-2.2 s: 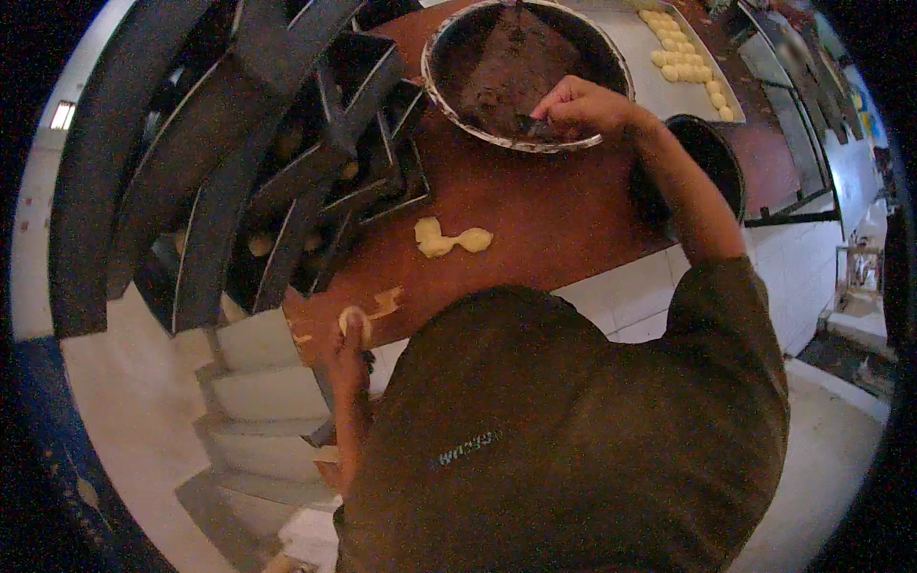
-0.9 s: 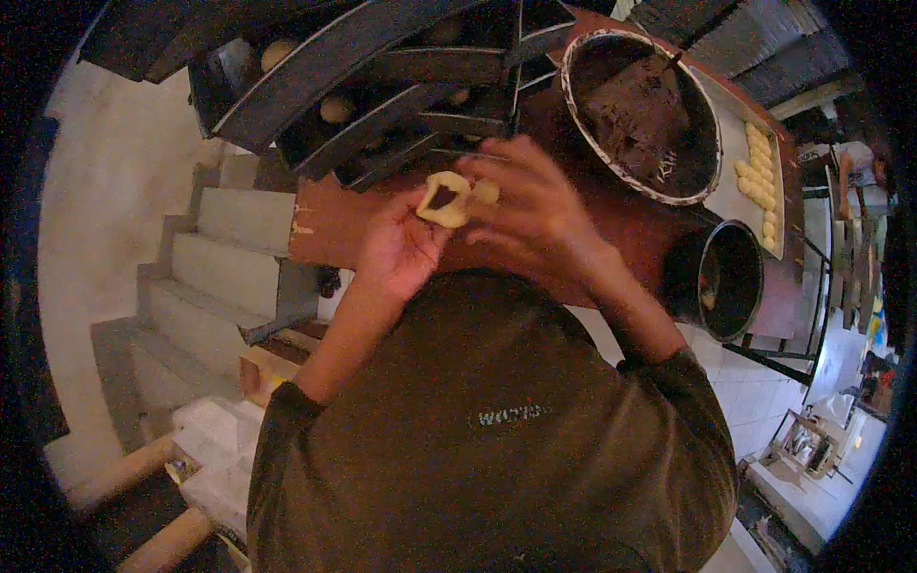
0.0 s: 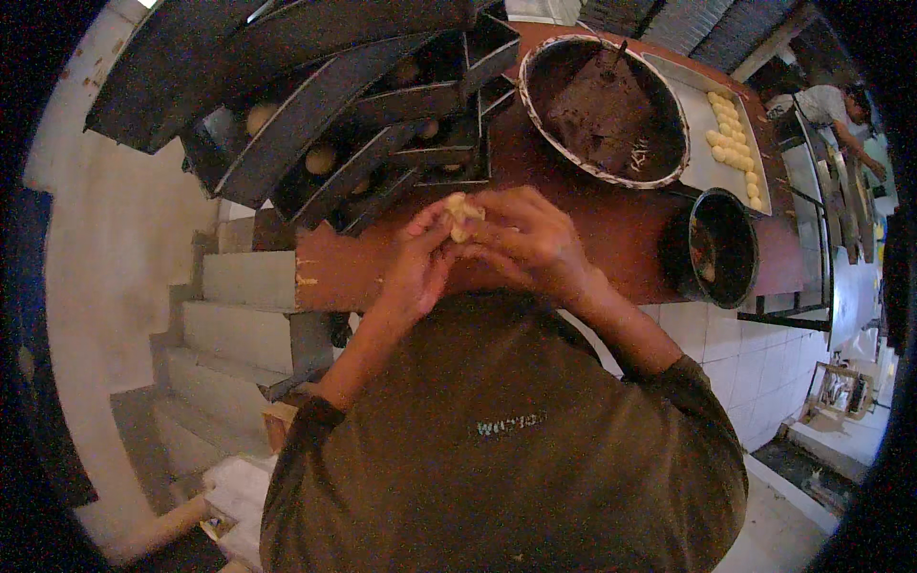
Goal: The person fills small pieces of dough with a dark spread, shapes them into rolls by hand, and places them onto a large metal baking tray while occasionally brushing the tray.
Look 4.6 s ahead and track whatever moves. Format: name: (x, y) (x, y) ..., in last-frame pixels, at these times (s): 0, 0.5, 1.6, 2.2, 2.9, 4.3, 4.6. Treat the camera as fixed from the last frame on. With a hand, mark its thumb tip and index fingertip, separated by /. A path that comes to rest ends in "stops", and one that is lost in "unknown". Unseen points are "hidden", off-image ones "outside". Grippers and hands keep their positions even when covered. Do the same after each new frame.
small metal spreading spoon: hidden hidden hidden hidden hidden (594, 129) (574, 120)
pale yellow dough piece: (460, 215) (454, 230) (583, 264) (533, 167) outside hidden hidden
pale yellow dough piece: (516, 240) (516, 240) (516, 240) (516, 240) (516, 240) (419, 247) (414, 249)
left hand: (448, 219)/(461, 199) (445, 233)/(447, 210) (419, 272)/(401, 235) (377, 272)/(361, 255) (411, 258)/(382, 238) (423, 253)/(408, 225) (420, 254)/(406, 231)
right hand: (480, 239)/(473, 203) (475, 240)/(472, 218) (576, 255)/(587, 245) (560, 259)/(563, 242) outside (611, 140)/(613, 137) (602, 136)/(587, 118)

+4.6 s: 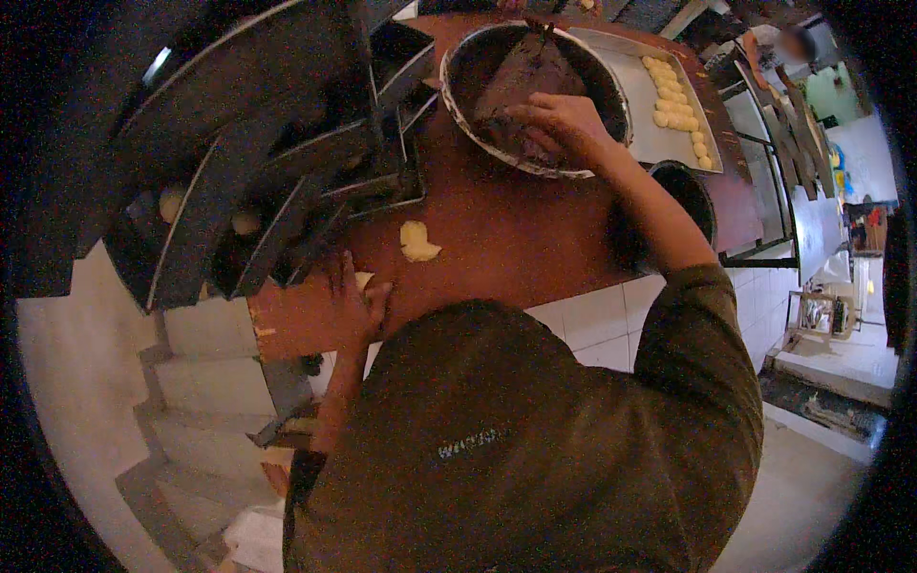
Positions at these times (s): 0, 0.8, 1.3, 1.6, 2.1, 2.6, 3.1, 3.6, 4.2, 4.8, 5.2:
small metal spreading spoon: (502, 116) (463, 215) (501, 219) (505, 115) hidden hidden hidden hidden hidden hidden hidden
pale yellow dough piece: (362, 281) (381, 298) (363, 265) (348, 265) (390, 285) (391, 284) (401, 260) (389, 269) (396, 258) (334, 146) (273, 20)
left hand: (370, 282)/(351, 262) (377, 291)/(380, 287) (320, 261)/(341, 245) (314, 268)/(335, 243) (389, 289)/(388, 261) (372, 260)/(384, 234) (405, 269)/(394, 235) (404, 275)/(389, 239) (430, 244)/(416, 242) (371, 294)/(341, 263) (360, 298)/(337, 268)
right hand: (534, 128)/(515, 112) (488, 226)/(470, 209) (522, 212)/(521, 208) (516, 123)/(516, 107) (401, 273)/(395, 259) (414, 273)/(397, 253) (417, 269)/(404, 237) (417, 279)/(404, 264) (431, 293)/(418, 260) (468, 223)/(476, 217) (487, 249)/(490, 230)

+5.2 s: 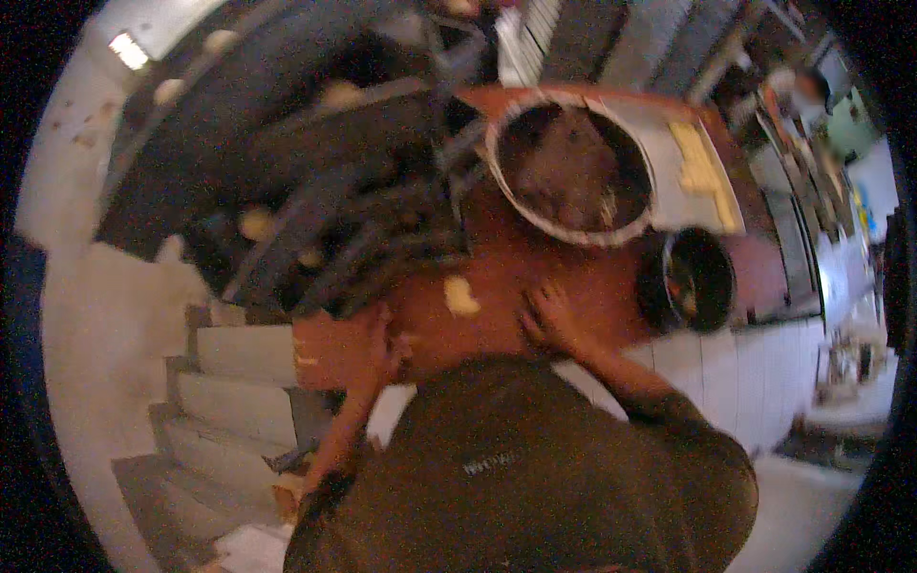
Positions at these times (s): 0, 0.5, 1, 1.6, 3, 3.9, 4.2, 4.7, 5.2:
small metal spreading spoon: hidden hidden hidden hidden (567, 218) (469, 278) (493, 303) hidden hidden
pale yellow dough piece: (430, 78) outside hidden hidden hidden hidden hidden hidden hidden
pale yellow dough piece: (463, 305) (463, 305) (463, 305) (503, 315) (393, 338) (443, 310) (423, 297) (418, 296) (444, 314)
left hand: (405, 337)/(388, 307) (419, 324)/(398, 304) (406, 331)/(400, 321) (463, 307)/(466, 283) (397, 344)/(392, 327) (410, 302)/(428, 296) (376, 291)/(399, 284) (400, 299)/(408, 282) (444, 323)/(443, 308)
right hand: (527, 308)/(531, 291) outside (490, 161)/(489, 138) (509, 318)/(509, 303) (585, 218)/(574, 209) (502, 297)/(488, 274) (521, 303)/(512, 285) (495, 290)/(489, 274) (454, 321)/(450, 305)

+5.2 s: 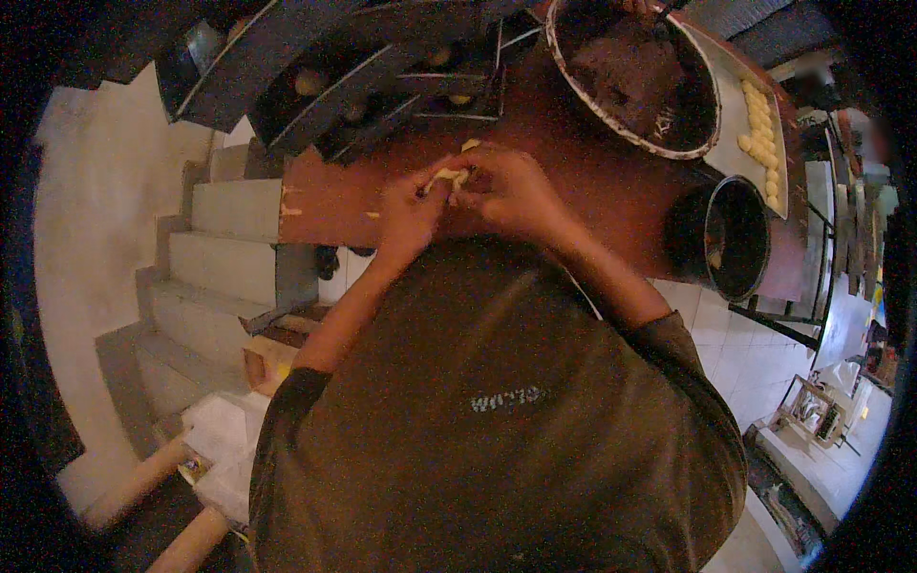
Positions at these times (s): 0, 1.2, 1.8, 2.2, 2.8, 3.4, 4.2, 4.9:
pale yellow dough piece: (450, 179) (469, 173) (457, 165) (575, 201) (561, 206) (539, 216) hidden hidden
left hand: (447, 189)/(449, 173) (466, 181)/(470, 160) (492, 176)/(481, 162) (379, 195)/(342, 170) (377, 189)/(335, 172) (393, 171)/(358, 162) (410, 176)/(375, 170) (441, 205)/(411, 169)
right hand: (460, 187)/(459, 168) (491, 190)/(487, 167) (477, 207)/(479, 188) (565, 185)/(575, 182) (553, 192)/(558, 188) (559, 222)/(536, 200) unknown

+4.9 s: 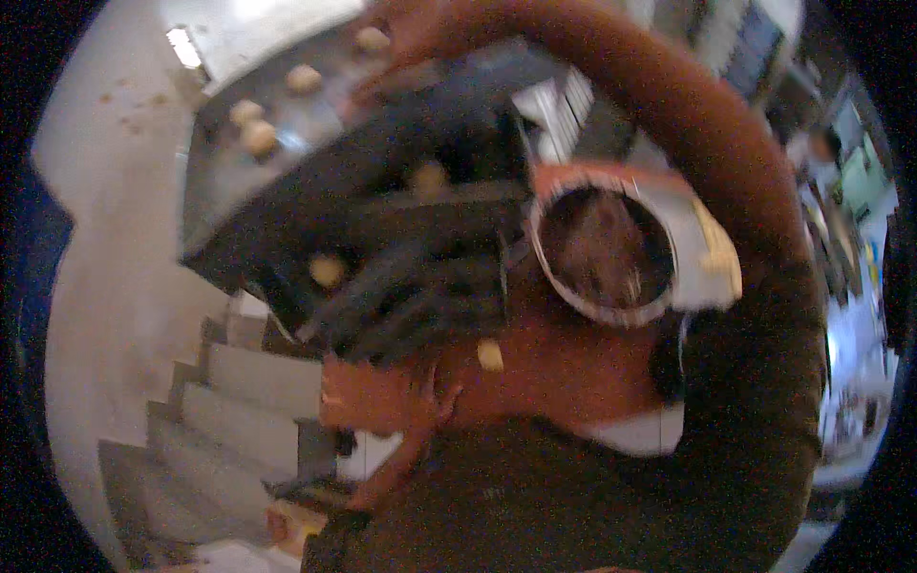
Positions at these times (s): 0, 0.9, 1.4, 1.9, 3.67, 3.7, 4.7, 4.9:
small metal spreading spoon: hidden (604, 255) (603, 263) (550, 316) hidden hidden hidden hidden
pale yellow dough piece: (490, 355) (475, 374) (473, 378) (485, 353) (500, 353) (502, 354) (518, 337) (480, 349)
left hand: (468, 382)/(439, 352) (474, 381)/(472, 356) (468, 367)/(475, 358) (466, 344)/(479, 338) (487, 344)/(497, 329) (489, 345)/(501, 329) (520, 370)/(510, 328) (510, 355)/(502, 347)
right hand: (372, 82)/(399, 71) (614, 265)/(611, 258) (615, 281)/(609, 274) (565, 333)/(554, 317) (519, 368)/(514, 353) (517, 365)/(513, 351) (527, 351)/(520, 333) (519, 390)/(517, 369)

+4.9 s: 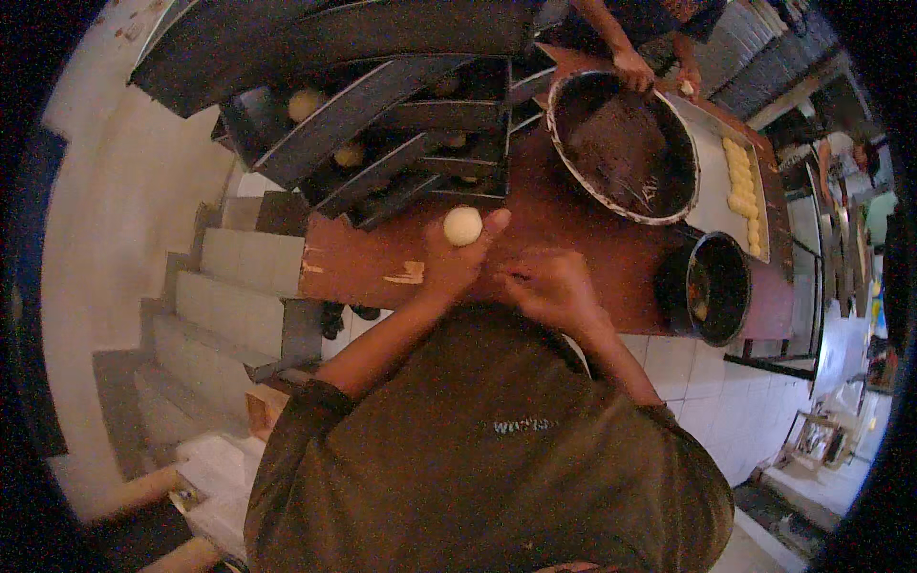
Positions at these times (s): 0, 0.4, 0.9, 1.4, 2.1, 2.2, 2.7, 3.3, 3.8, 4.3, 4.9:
pale yellow dough piece: (461, 225) (556, 285) (558, 280) (561, 276) outside outside hidden hidden hidden hidden hidden
strip of joined dough balls: (754, 236) (754, 236) (754, 236) (754, 236) (754, 236) (754, 236) (754, 236) (754, 236) (750, 223) (746, 230) (534, 256)
left hand: (494, 235)/(487, 228) (438, 266)/(414, 235) (427, 250)/(392, 227) (438, 251)/(404, 227) (451, 259)/(424, 244) (452, 262)/(425, 249) (455, 261)/(421, 244) (469, 268)/(437, 236) (491, 298)/(464, 252) (456, 323)/(440, 276) (497, 256)/(508, 229)
right hand: (499, 276)/(499, 252) (545, 275)/(553, 262) (529, 246)/(538, 239) (553, 282)/(552, 264) outside outside (174, 19)/outside (674, 140)/(675, 137) (733, 230)/(744, 223) (733, 254)/(738, 223) (535, 273)/(548, 255)

